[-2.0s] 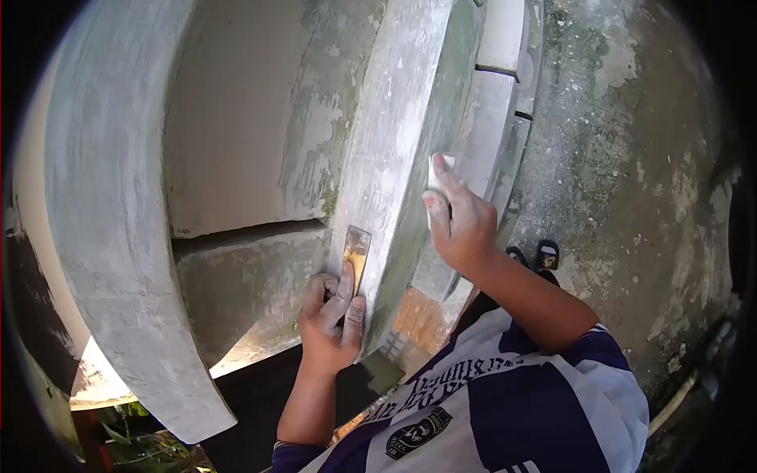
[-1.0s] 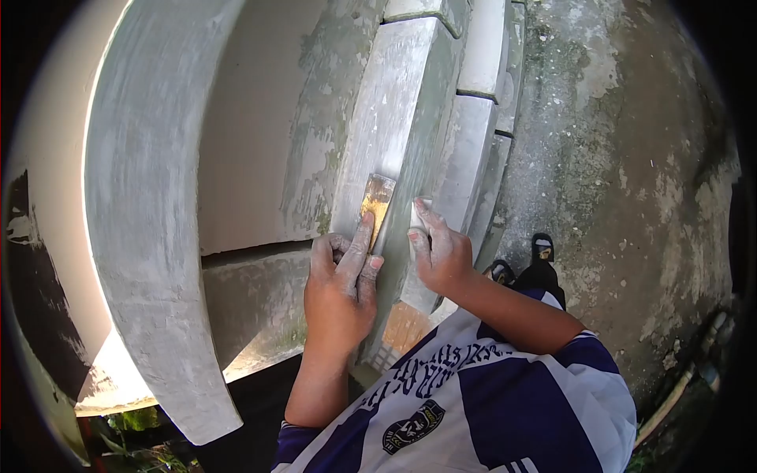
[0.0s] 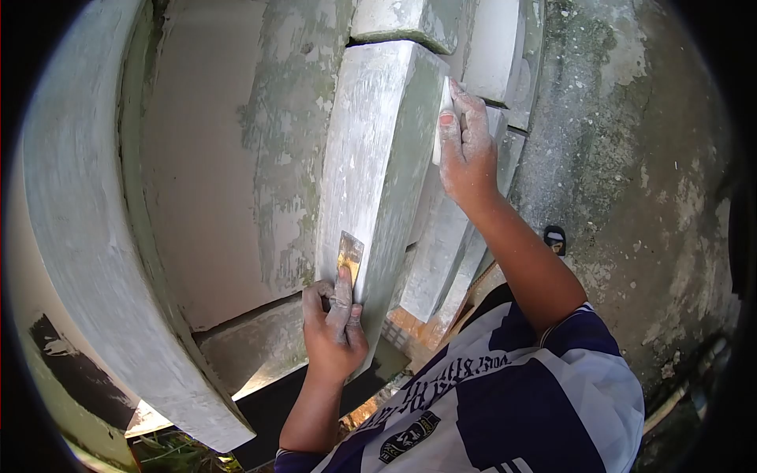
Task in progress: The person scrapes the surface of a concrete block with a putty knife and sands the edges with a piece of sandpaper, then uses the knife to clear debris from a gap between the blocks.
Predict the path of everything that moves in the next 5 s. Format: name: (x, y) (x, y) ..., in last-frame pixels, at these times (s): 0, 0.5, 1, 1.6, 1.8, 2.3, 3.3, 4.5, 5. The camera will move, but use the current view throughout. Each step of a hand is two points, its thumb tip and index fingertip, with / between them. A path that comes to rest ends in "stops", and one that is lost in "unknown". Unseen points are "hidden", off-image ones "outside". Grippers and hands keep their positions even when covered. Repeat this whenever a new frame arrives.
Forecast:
folded white sandpaper: (442, 118) (436, 120) (433, 159) (443, 85) (437, 100) (404, 85) (383, 262) (401, 234) (414, 193)
right hand: (442, 118)/(454, 86) (440, 117)/(447, 86) (435, 150)/(437, 123) (439, 97)/(453, 59) (427, 127)/(434, 83) (402, 126)/(386, 78) (389, 275)/(362, 259) (400, 255)/(387, 227) (405, 216)/(408, 178)

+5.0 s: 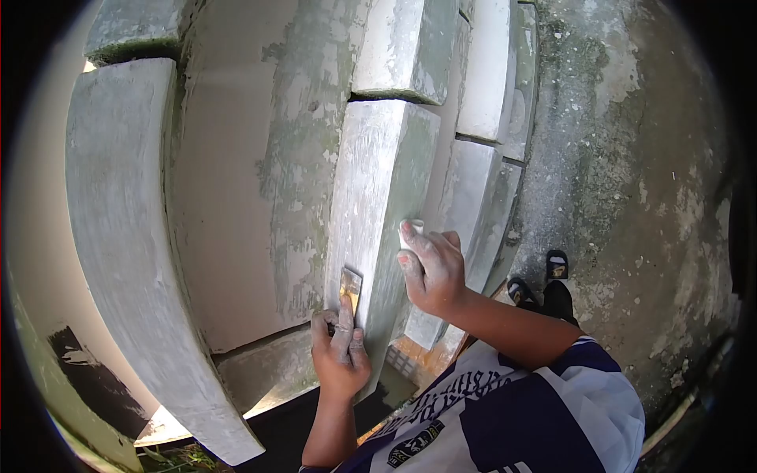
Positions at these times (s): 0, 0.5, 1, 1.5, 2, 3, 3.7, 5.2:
putty knife with yellow and gray handle: (348, 302) (348, 298) (348, 301) (348, 299) (344, 300) (339, 300) (335, 300) (324, 303)
folded white sandpaper: (409, 235) (426, 167) (412, 127) (412, 117) (385, 192) (366, 94) (330, 227) (329, 237)
left hand: (354, 330)/(343, 299) (352, 330)/(344, 298) (349, 333)/(343, 301) (354, 329)/(347, 297) (353, 326)/(345, 295) (351, 333)/(339, 299) (346, 333)/(333, 300) (348, 335)/(316, 296)
right hand: (402, 255)/(404, 223) (419, 186)/(421, 150) (410, 146)/(401, 113) (420, 145)/(404, 116) (400, 217)/(363, 201) (379, 115)/(363, 95) (350, 241)/(330, 218) (345, 242)/(332, 220)

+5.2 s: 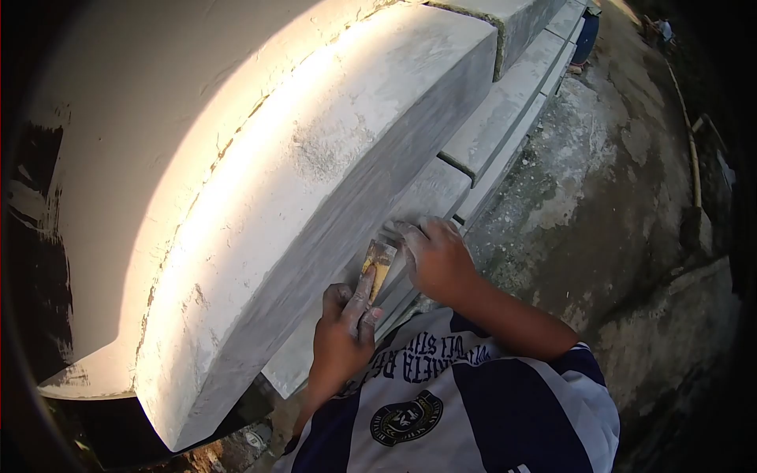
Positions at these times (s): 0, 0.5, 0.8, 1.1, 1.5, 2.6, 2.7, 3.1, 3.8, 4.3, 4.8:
putty knife with yellow and gray handle: (369, 281) (379, 285) (423, 256) (462, 228) (485, 219) (537, 182) (536, 180) (529, 171) (528, 176) (523, 158) (524, 160)
folded white sandpaper: (396, 234) (434, 226) (459, 241) (498, 233) (493, 237) (511, 207) (515, 204) (525, 189) (521, 181) (512, 162) (508, 169)
left hand: (378, 313)/(367, 273) (394, 303)/(382, 294) (441, 268)/(430, 262) (486, 229)/(461, 227) (511, 230)/(486, 222) (518, 195)/(519, 194) (520, 192)/(524, 192) (534, 171)/(547, 194) (532, 167)/(545, 179) (520, 145)/(535, 152) (519, 157)/(531, 169)
right hand: (410, 242)/(406, 224) (435, 235)/(440, 223) (455, 235)/(457, 226) (493, 222)/(489, 212) (506, 242)/(500, 229) (521, 159)/(517, 169) (518, 160)/(516, 169) (505, 154)/(502, 166) (500, 154)/(498, 167) (497, 137)/(500, 145) (516, 137)/(517, 140)

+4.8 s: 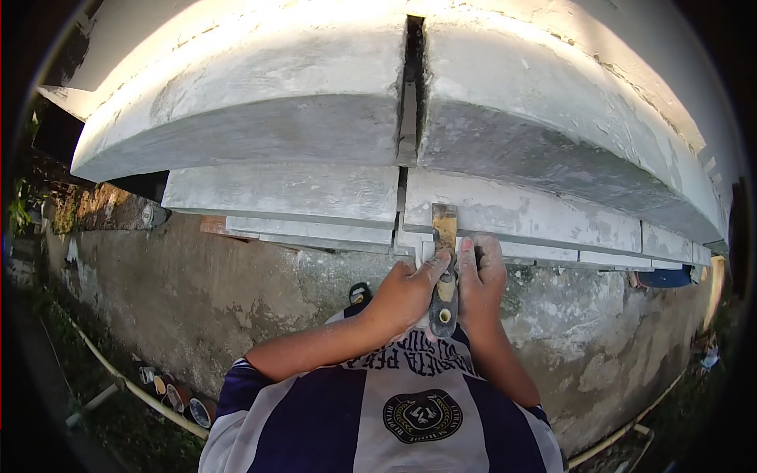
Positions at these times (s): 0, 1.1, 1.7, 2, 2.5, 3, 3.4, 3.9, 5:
putty knife with yellow and gray handle: (445, 266) (446, 260) (460, 249) (457, 258) (458, 245) (444, 274) (448, 274) (453, 252) (450, 232)
folded white sandpaper: (423, 254) (423, 243) (437, 230) (435, 239) (435, 229) (424, 257) (427, 255) (430, 228) (429, 213)
left hand: (441, 259)/(443, 279) (441, 249)/(447, 260) (451, 236)/(465, 248) (451, 243)/(464, 259) (446, 233)/(461, 250) (445, 260)/(438, 284) (448, 261)/(445, 285) (447, 228)/(445, 254) (447, 218)/(451, 240)
right hand: (463, 244)/(464, 248) (411, 317)/(436, 272) (426, 302)/(455, 254) (418, 311)/(451, 265) (422, 306)/(453, 252) (460, 242)/(439, 249) (450, 231)/(436, 248) (447, 209)/(437, 230) (445, 192)/(436, 219)

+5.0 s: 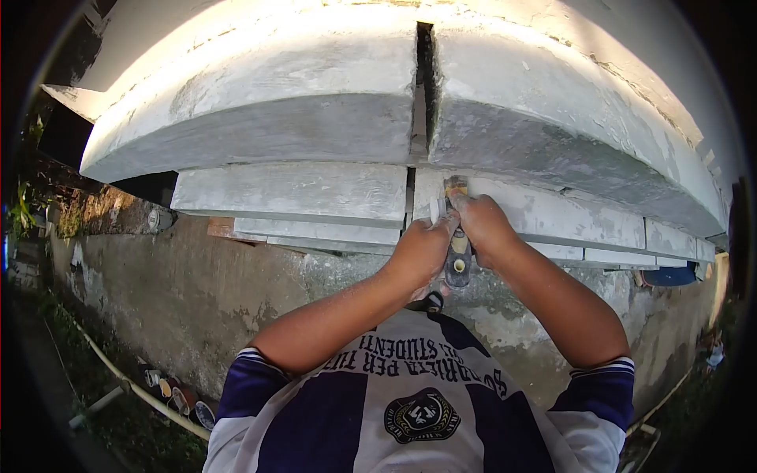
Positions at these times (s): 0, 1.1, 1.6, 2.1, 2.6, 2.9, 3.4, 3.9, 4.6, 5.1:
putty knife with yellow and gray handle: (458, 229) (452, 253) (458, 245) (449, 250) (454, 257) (452, 252) (447, 270) (447, 249) (443, 254) (443, 225)
folded white sandpaper: (438, 210) (431, 233) (434, 221) (426, 230) (431, 237) (429, 233) (424, 250) (420, 228) (420, 235) (417, 207)
left hand: (454, 215)/(459, 237) (452, 237)/(453, 261) (452, 226)/(455, 253) (445, 235)/(451, 260) (446, 232)/(445, 258) (449, 238)/(448, 262) (444, 246)/(435, 275) (438, 230)/(440, 262) (436, 236)/(440, 260) (435, 209)/(442, 233)
right hand: (453, 191)/(444, 218) (444, 212)/(440, 235) (447, 205)/(438, 233) (445, 210)/(444, 236) (446, 215)/(442, 237) (446, 209)/(439, 234) (438, 225)/(437, 247) (437, 207)/(430, 232) (436, 210)/(429, 233) (435, 185)/(431, 211)

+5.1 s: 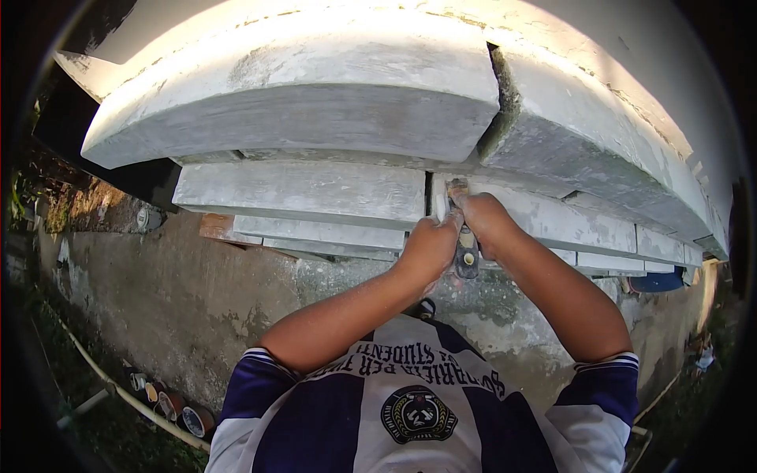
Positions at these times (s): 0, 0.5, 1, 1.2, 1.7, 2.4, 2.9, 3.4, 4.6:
putty knife with yellow and gray handle: (462, 227) (464, 237) (456, 255) (459, 247) (457, 233) (457, 262) (454, 237) (447, 246) (474, 259)
folded white sandpaper: (441, 208) (443, 222) (435, 236) (438, 229) (434, 215) (436, 243) (429, 220) (423, 226) (454, 238)
left hand: (459, 211)/(463, 234) (462, 228)/(466, 252) (455, 239)/(454, 267) (456, 232)/(456, 259) (447, 214)/(452, 241) (452, 247)/(455, 273) (446, 222)/(448, 249) (444, 229)/(450, 255) (474, 242)/(475, 260)
right hand: (454, 190)/(447, 214) (457, 201)/(448, 226) (449, 215)/(445, 243) (451, 209)/(445, 234) (450, 198)/(442, 221) (447, 220)/(440, 244) (443, 202)/(436, 226) (440, 205)/(431, 232) (487, 226)/(474, 229)

